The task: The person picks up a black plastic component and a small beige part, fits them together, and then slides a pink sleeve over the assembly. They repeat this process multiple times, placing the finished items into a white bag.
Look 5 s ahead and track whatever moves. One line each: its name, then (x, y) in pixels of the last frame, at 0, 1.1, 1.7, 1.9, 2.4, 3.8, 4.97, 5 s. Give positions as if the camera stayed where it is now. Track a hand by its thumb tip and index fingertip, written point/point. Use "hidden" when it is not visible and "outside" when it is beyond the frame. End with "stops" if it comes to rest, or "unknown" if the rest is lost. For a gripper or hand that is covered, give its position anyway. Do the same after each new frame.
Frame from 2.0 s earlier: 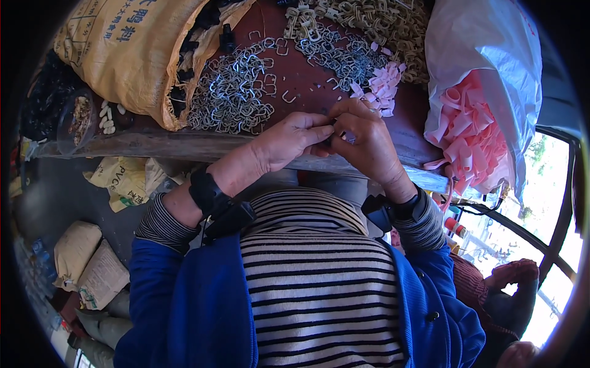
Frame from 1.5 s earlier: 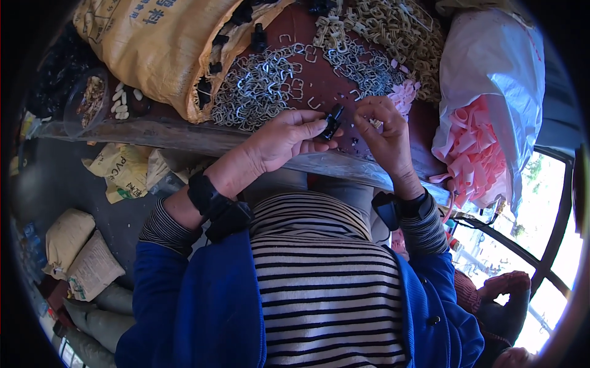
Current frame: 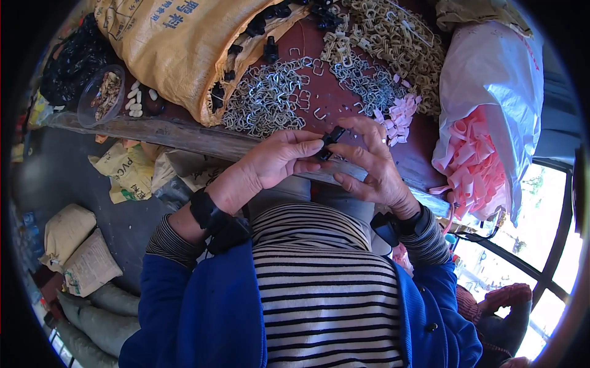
black plastic component: (329, 143) (305, 112) (334, 116) (337, 117) (341, 122) (333, 126) (323, 97) (329, 97)
left hand: (314, 140)/(326, 138) (293, 114)/(300, 114) (322, 120)/(330, 115) (325, 119)/(333, 115) (332, 128)/(339, 121) (323, 133)/(331, 131) (314, 105)/(319, 101) (316, 106)/(322, 102)
right hand: (339, 179)/(333, 151) (333, 126)/(333, 120) (339, 138)/(348, 133) (342, 139)/(349, 132) (348, 137)/(350, 133) (344, 132)/(350, 127) (343, 98)/(344, 97) (345, 101)/(344, 101)

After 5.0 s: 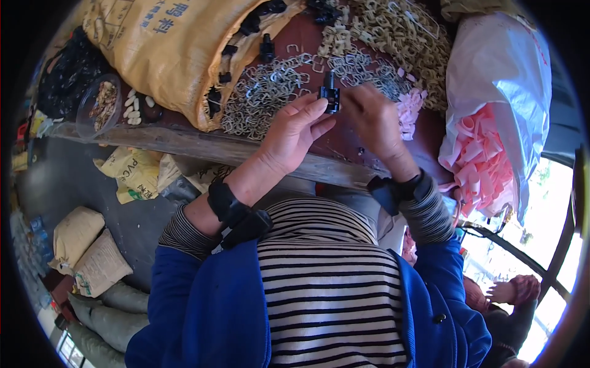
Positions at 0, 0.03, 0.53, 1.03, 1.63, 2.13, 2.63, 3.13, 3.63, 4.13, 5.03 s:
black plastic component: (329, 95) (335, 95) (351, 118) (348, 124) (348, 139) (358, 137) (370, 138) (367, 133) (363, 133) (361, 126) (380, 154)
small beige plastic part: hidden hidden hidden (372, 130) (352, 139) (360, 140) (371, 139) (367, 136) (363, 137) (363, 130) hidden
left hand: (319, 103)/(325, 99) (322, 105)/(327, 100) (341, 129)/(354, 117) (338, 131)/(347, 124) (339, 138)/(346, 137) (350, 140)/(353, 136) (365, 142)/(368, 142) (357, 132)/(366, 135) (356, 132)/(365, 135) (358, 129)/(364, 128) (372, 154)/(375, 160)
right hand: (350, 96)/(351, 94) (352, 99)/(351, 98) (366, 118)/(356, 123) (382, 121)/(372, 124) (359, 135)/(359, 137) (368, 136)/(366, 139) (377, 137)/(378, 141) (406, 148)/(411, 138) (402, 140)/(404, 133) (375, 135)/(375, 120) (370, 172)/(383, 153)

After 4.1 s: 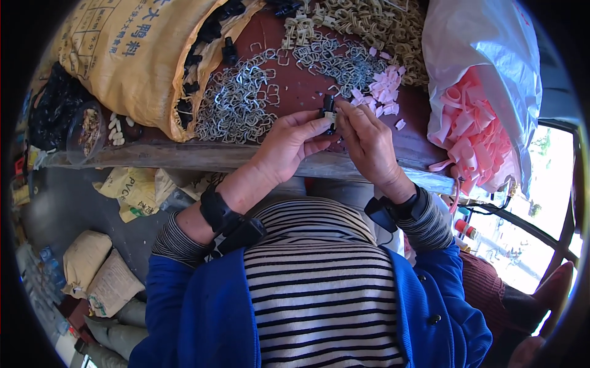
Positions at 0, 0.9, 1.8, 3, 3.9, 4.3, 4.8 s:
black plastic component: (328, 114) (353, 140) (329, 130) (332, 147) (334, 150) (343, 164) (351, 149)
small beige plastic part: (330, 118) hidden (328, 134) (329, 146) hidden hidden hidden
pink plastic sleeve: hidden hidden (439, 143) (358, 153) (345, 155) (348, 170) (359, 159)
left hand: (324, 118)/(332, 116) (344, 140)/(350, 147) (328, 129)/(332, 128) (332, 147)/(335, 140) (329, 140)/(332, 141) (337, 150)/(343, 141) (348, 149)/(351, 138)
right hand: (344, 121)/(342, 105) (347, 160)/(355, 138) (434, 150)/(448, 132) (349, 169)/(349, 136) (334, 169)/(336, 138) (331, 192)/(327, 138) (344, 165)/(347, 128)

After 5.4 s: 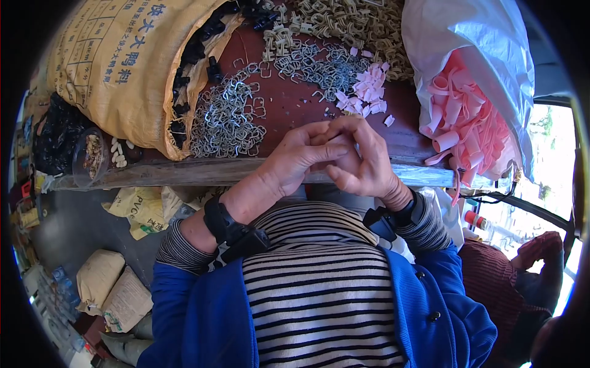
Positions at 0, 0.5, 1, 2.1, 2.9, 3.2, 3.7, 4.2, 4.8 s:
black plastic component: (214, 71) (214, 71) (214, 71) (214, 71) (245, 82) (283, 119) (299, 127) (276, 123) (265, 115)
pink plastic sleeve: (348, 158) (422, 218) hidden hidden hidden hidden hidden hidden hidden
left hand: (344, 148)/(345, 134) (299, 123)/(297, 99) (259, 117)/(259, 109) (278, 116)/(275, 114) (256, 87)/(256, 90) (278, 114)/(289, 116) (285, 122)/(301, 128) (261, 119)/(277, 121) (256, 115)/(268, 117)
right hand: (331, 168)/(334, 129) (421, 221)/(415, 201) (302, 128)/(302, 122) (285, 116)/(280, 120) (306, 116)/(305, 90) (307, 131)/(308, 93) (298, 137)/(297, 96) (300, 83)/(295, 68) (311, 94)/(312, 95)

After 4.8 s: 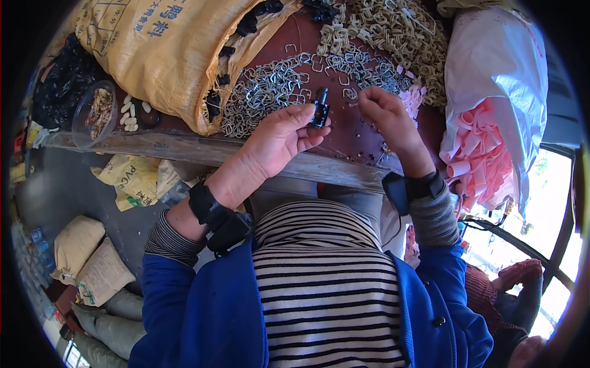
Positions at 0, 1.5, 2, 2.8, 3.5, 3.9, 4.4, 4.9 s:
black plastic component: (319, 109) (341, 122) (345, 125) (349, 137) (347, 130) stops
U-shaped metal clip: (354, 104) hidden (360, 133) hidden hidden hidden hidden hidden
left hand: (310, 107)/(320, 112) (328, 117)/(343, 124) (332, 126)/(344, 126) (338, 138)/(348, 140) (340, 135)/(348, 136) (333, 132)/(341, 133) (334, 130)/(341, 132) (340, 134)/(348, 135)
right hand: (360, 100)/(359, 101) (355, 142)/(357, 134) (366, 138)/(362, 138) (354, 150)/(360, 144) (421, 106)/(425, 102) (430, 110)/(432, 99) (431, 102)/(432, 93) (428, 113)/(426, 104)

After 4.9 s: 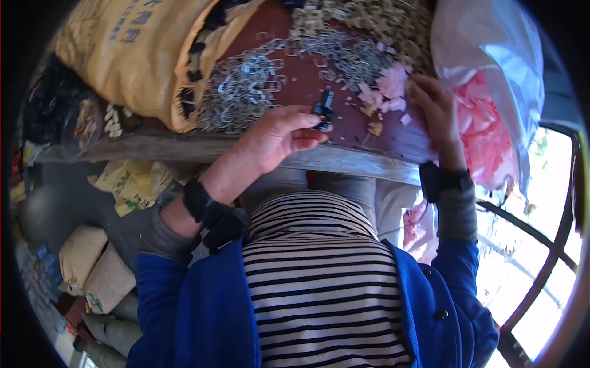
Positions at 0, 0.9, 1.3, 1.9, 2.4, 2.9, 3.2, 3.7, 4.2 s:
black plastic component: (324, 110) (339, 124) (347, 133) (344, 113) (342, 110) (333, 109) (347, 121) (352, 124) (360, 142)
small beige plastic part: (410, 86) (342, 128) (350, 133) (343, 116) (342, 113) (333, 113) (347, 125) (350, 128) hidden
small pink plastic tab: (406, 120) (406, 120) (406, 120) (406, 120) (392, 126) (374, 134) (360, 140) (354, 137) (357, 154)
left hand: (318, 116)/(328, 117) (326, 127)/(337, 125) (335, 128)/(346, 133) (334, 113)/(343, 116) (334, 111)/(340, 113) (325, 110)/(333, 113) (337, 119)/(344, 116) (343, 127)/(351, 127) (351, 139)/(359, 141)
right hand: (416, 91)/(413, 82) (353, 132)/(346, 120) (359, 129)/(355, 119) (418, 105)/(421, 96) (406, 113)/(406, 106) (410, 100)/(412, 97) (366, 141)/(364, 140) (355, 139)/(361, 130) (360, 150)/(367, 140)

